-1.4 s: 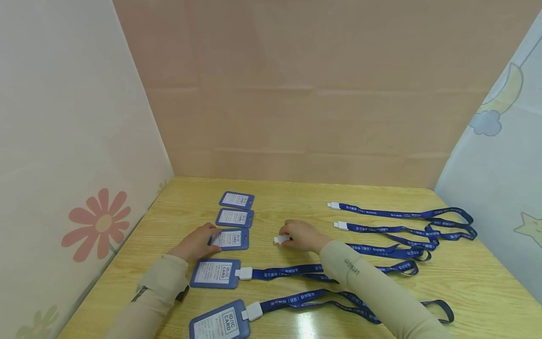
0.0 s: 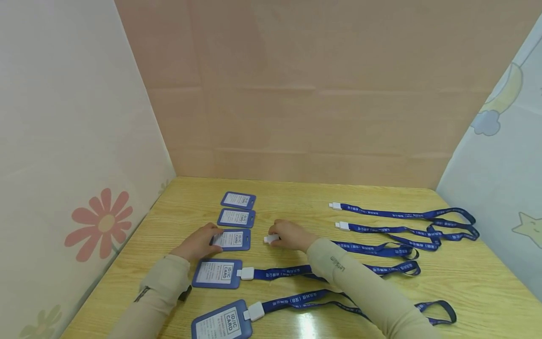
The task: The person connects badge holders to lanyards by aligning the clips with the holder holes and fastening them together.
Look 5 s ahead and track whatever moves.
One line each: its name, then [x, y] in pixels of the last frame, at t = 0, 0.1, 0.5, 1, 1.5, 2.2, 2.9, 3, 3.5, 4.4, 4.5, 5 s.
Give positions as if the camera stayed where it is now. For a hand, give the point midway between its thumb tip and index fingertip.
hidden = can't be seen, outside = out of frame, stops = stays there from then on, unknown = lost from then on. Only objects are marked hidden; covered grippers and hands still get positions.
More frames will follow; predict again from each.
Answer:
blue lanyard with white clip: [348, 247] [347, 247] [340, 245] [337, 244] [334, 247] stops
right hand: [274, 245] [273, 245] [270, 244] [266, 244] [263, 243] stops

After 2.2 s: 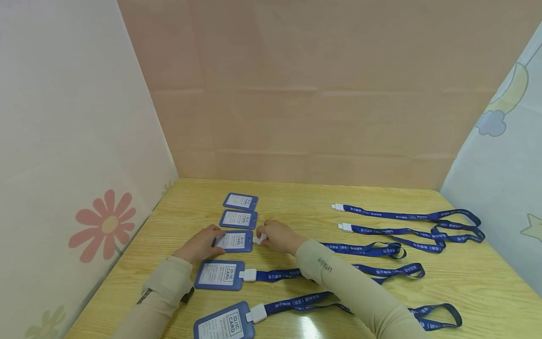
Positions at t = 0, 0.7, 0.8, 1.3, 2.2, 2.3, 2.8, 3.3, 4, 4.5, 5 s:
right hand: [263, 245] [261, 246] [261, 246] [262, 244] [262, 245] [262, 246] [262, 246] [261, 245] [260, 246] [260, 248] [296, 228]

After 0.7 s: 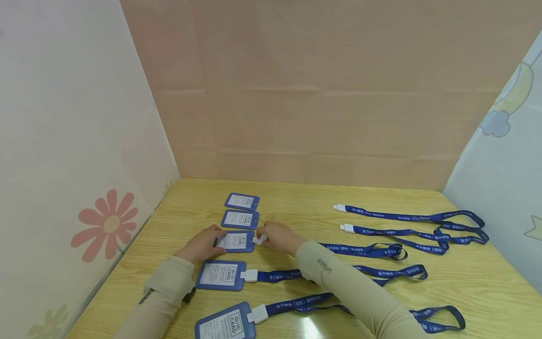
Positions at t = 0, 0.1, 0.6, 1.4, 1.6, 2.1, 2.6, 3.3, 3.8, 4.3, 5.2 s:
right hand: [262, 246] [262, 246] [263, 245] [263, 245] [263, 246] [263, 246] [263, 246] [261, 247] [261, 248] [297, 229] [355, 232]

